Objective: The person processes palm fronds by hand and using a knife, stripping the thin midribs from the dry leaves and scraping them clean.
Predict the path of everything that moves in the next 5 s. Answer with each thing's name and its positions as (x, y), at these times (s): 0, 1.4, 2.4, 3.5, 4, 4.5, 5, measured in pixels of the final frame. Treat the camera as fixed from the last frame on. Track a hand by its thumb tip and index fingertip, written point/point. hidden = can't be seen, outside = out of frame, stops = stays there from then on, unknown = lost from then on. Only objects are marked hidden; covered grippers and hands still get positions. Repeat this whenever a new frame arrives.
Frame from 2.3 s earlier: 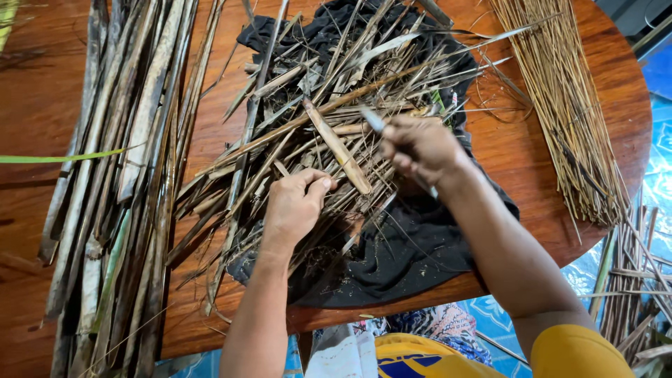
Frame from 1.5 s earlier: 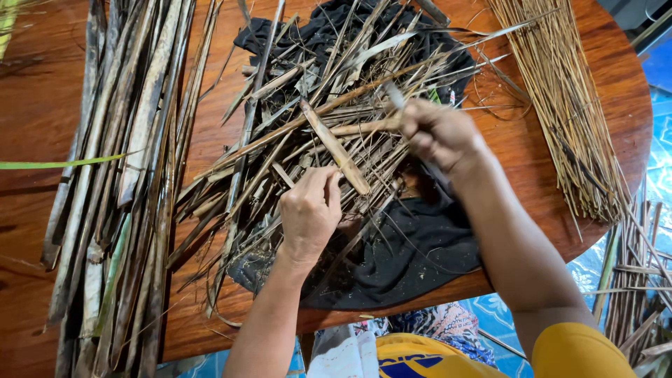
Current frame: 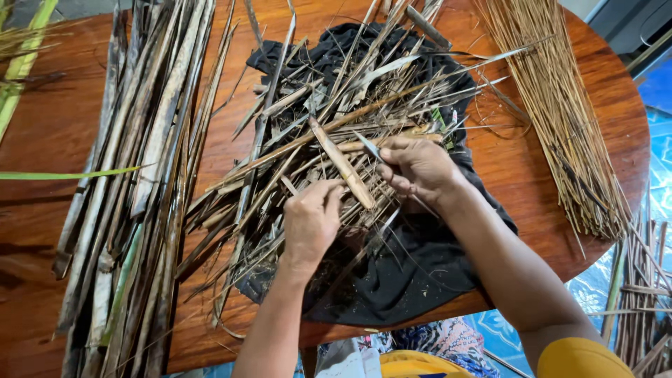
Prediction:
curved knife with dark handle: (397, 174) (421, 163) (397, 177) (405, 179) (412, 178) (434, 160) (469, 153)
thin palm midrib: (359, 174) (348, 161) (352, 167) (347, 175) (346, 172) (341, 169) (350, 157)
left hand: (340, 190)/(342, 187) (320, 182)/(321, 177) (335, 185)/(337, 179) (329, 188)/(333, 190) (317, 183)/(320, 183) (292, 179)/(296, 180) (309, 177)/(311, 176)
right hand: (381, 157)/(378, 155) (405, 135)/(398, 137) (382, 152)/(373, 153) (381, 147)/(381, 147) (398, 134)/(395, 136) (419, 134)/(420, 127) (467, 107)/(455, 97)

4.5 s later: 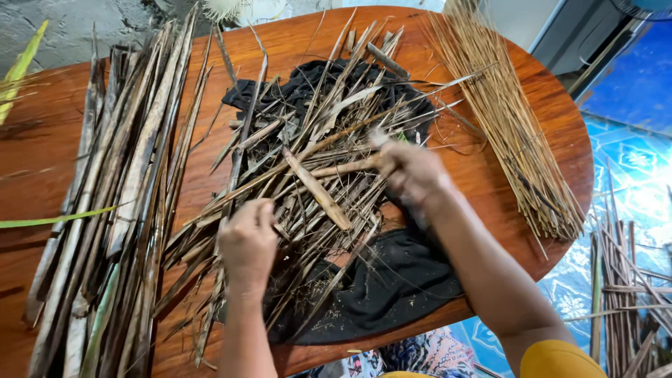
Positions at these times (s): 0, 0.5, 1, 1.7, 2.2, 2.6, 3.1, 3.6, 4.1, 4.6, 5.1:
curved knife with dark handle: (400, 178) (434, 170) (390, 185) (393, 189) (427, 174) (366, 206) (352, 221) (352, 217) (352, 225) (431, 160) (396, 182)
thin palm midrib: (315, 193) (323, 182) (319, 188) (318, 190) (310, 181) (315, 197) (308, 206) (308, 206) (312, 214) (312, 179) (316, 200)
left hand: (268, 206)/(273, 207) (285, 203)/(286, 202) (297, 207)/(298, 204) (301, 208)/(302, 207) (282, 205)/(285, 208) (299, 212)/(302, 215) (298, 210)/(303, 214) (298, 206)/(302, 207) (311, 212)/(313, 215) (269, 206)/(271, 207) (303, 212)/(302, 208)
right hand: (385, 156)/(384, 150) (426, 129)/(414, 121) (372, 158)/(368, 158) (372, 151)/(374, 155) (411, 127)/(406, 126) (344, 179)/(340, 183) (330, 201)/(319, 191) (332, 200)/(322, 180) (325, 208)/(315, 196) (422, 124)/(415, 124) (379, 154)/(373, 156)

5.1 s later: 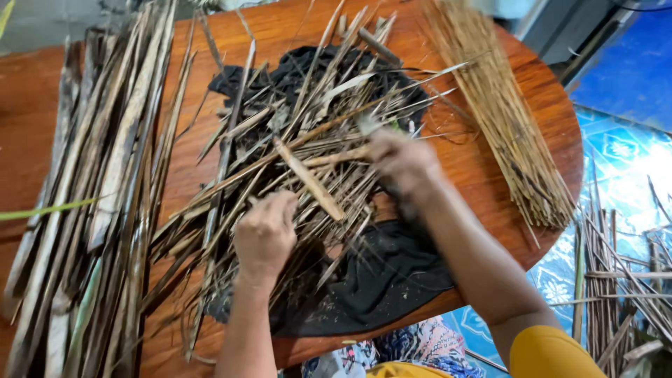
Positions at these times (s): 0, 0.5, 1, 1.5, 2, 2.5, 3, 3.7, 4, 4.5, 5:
curved knife with dark handle: (391, 170) (347, 205) (347, 202) (343, 205) (353, 197) (372, 193) (363, 207) (352, 212) stops
thin palm midrib: (310, 189) (272, 215) (269, 219) (269, 220) (265, 217) (287, 194) (320, 206) (554, 166) hidden hidden hidden
long pale dry palm leaflet: (120, 149) (120, 149) (120, 149) (120, 149) (120, 149) (120, 149) (120, 149) (120, 149) (120, 149) (120, 149) (108, 227)
left hand: (296, 202)/(296, 197) (296, 200)/(299, 198) (298, 200)/(298, 201) (295, 202)/(296, 202) (285, 197)/(288, 200) (280, 193)/(281, 194) (315, 212)/(316, 204) (204, 182)/(187, 174) (145, 221)/(125, 218) (161, 235)/(152, 235) (143, 236)/(130, 236)
right hand: (373, 141)/(368, 143) (333, 173)/(325, 166) (333, 170)/(335, 173) (333, 176)/(333, 180) (343, 167)/(334, 160) (348, 161)/(338, 162) (342, 201)/(335, 199) (581, 172)/(569, 164) (534, 150)/(538, 134) (341, 165)/(341, 162) (350, 172)/(340, 163)

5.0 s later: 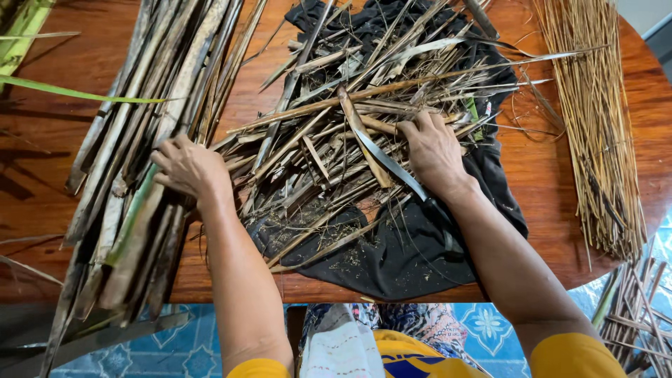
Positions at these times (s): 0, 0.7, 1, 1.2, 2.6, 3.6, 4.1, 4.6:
curved knife with dark handle: (414, 186) (414, 186) (414, 186) (414, 186) (441, 161) (436, 178) (426, 180) (425, 182)
long pale dry palm leaflet: (168, 131) (189, 80) (192, 78) (196, 72) (239, 3) (207, 11) (223, 10) (234, 6)
left hand: (197, 149)/(187, 145) (183, 151)/(166, 151) (180, 142)/(168, 162) (172, 146)/(163, 153) (198, 128)/(190, 126) (295, 137)/(289, 116) (310, 143)/(304, 120) (319, 146)/(313, 123)
right hand: (409, 141)/(402, 129) (404, 146)/(388, 128) (396, 145)/(393, 140) (386, 149)/(384, 140) (404, 145)/(399, 136) (397, 151)/(390, 140) stops

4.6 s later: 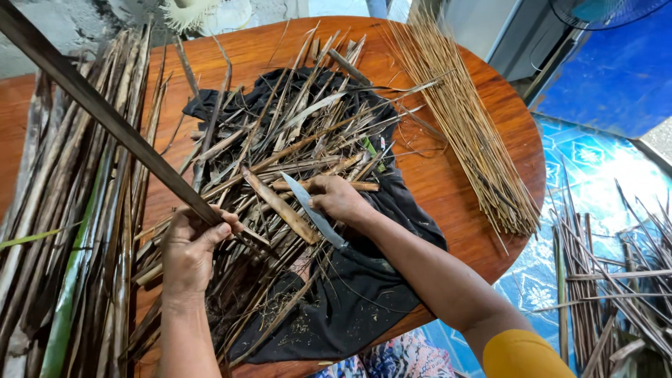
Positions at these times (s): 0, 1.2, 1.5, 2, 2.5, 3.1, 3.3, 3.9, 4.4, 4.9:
curved knife with dark handle: (326, 230) (324, 230) (325, 226) (325, 212) (325, 214) (338, 220) (334, 224) (329, 225) (331, 228) (337, 220)
long pale dry palm leaflet: (113, 122) (132, 109) (131, 101) (225, 115) (237, 116) (264, 96) (259, 97) (264, 133) (293, 135) (295, 126)
left hand: (229, 224)/(217, 205) (237, 225)/(226, 208) (240, 226)/(231, 210) (285, 235)/(273, 219) (291, 239)/(280, 221) (287, 238)/(289, 220) (270, 227)/(280, 212) (277, 232)/(289, 224) (285, 245)/(293, 253) (282, 229)/(293, 227)
right hand: (310, 204)/(302, 193) (307, 205)/(301, 192) (310, 205)/(303, 192) (305, 186)/(300, 181) (297, 199)/(284, 192) (289, 217)/(274, 212) (286, 224)/(268, 212) (285, 230)/(267, 211) (310, 231)/(285, 222) (295, 207)/(284, 194)

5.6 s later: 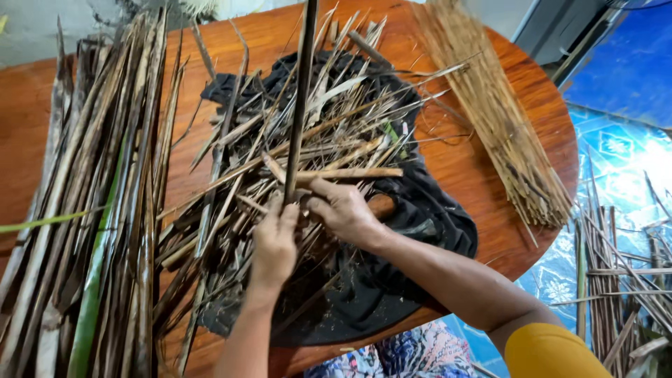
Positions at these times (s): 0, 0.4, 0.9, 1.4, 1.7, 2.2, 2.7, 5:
curved knife with dark handle: (357, 214) (375, 187) (452, 148) (477, 154) (457, 141) (385, 160) (381, 159) (373, 123)
long pale dry palm leaflet: (301, 100) (341, 124) (396, 120) (303, 135) (268, 120) (247, 155) stops
left hand: (290, 208)/(287, 196) (302, 225)/(309, 217) (242, 224)/(249, 217) (107, 252)/(105, 245) (130, 224)/(135, 217) (111, 224)/(117, 214) (88, 229)/(72, 218) unknown
right hand: (305, 196)/(296, 193) (340, 158)/(333, 146) (461, 96)/(455, 99) (503, 107)/(508, 108) (469, 101)/(471, 94) (360, 137)/(351, 126) (356, 139)/(346, 130) (344, 97)/(341, 71)

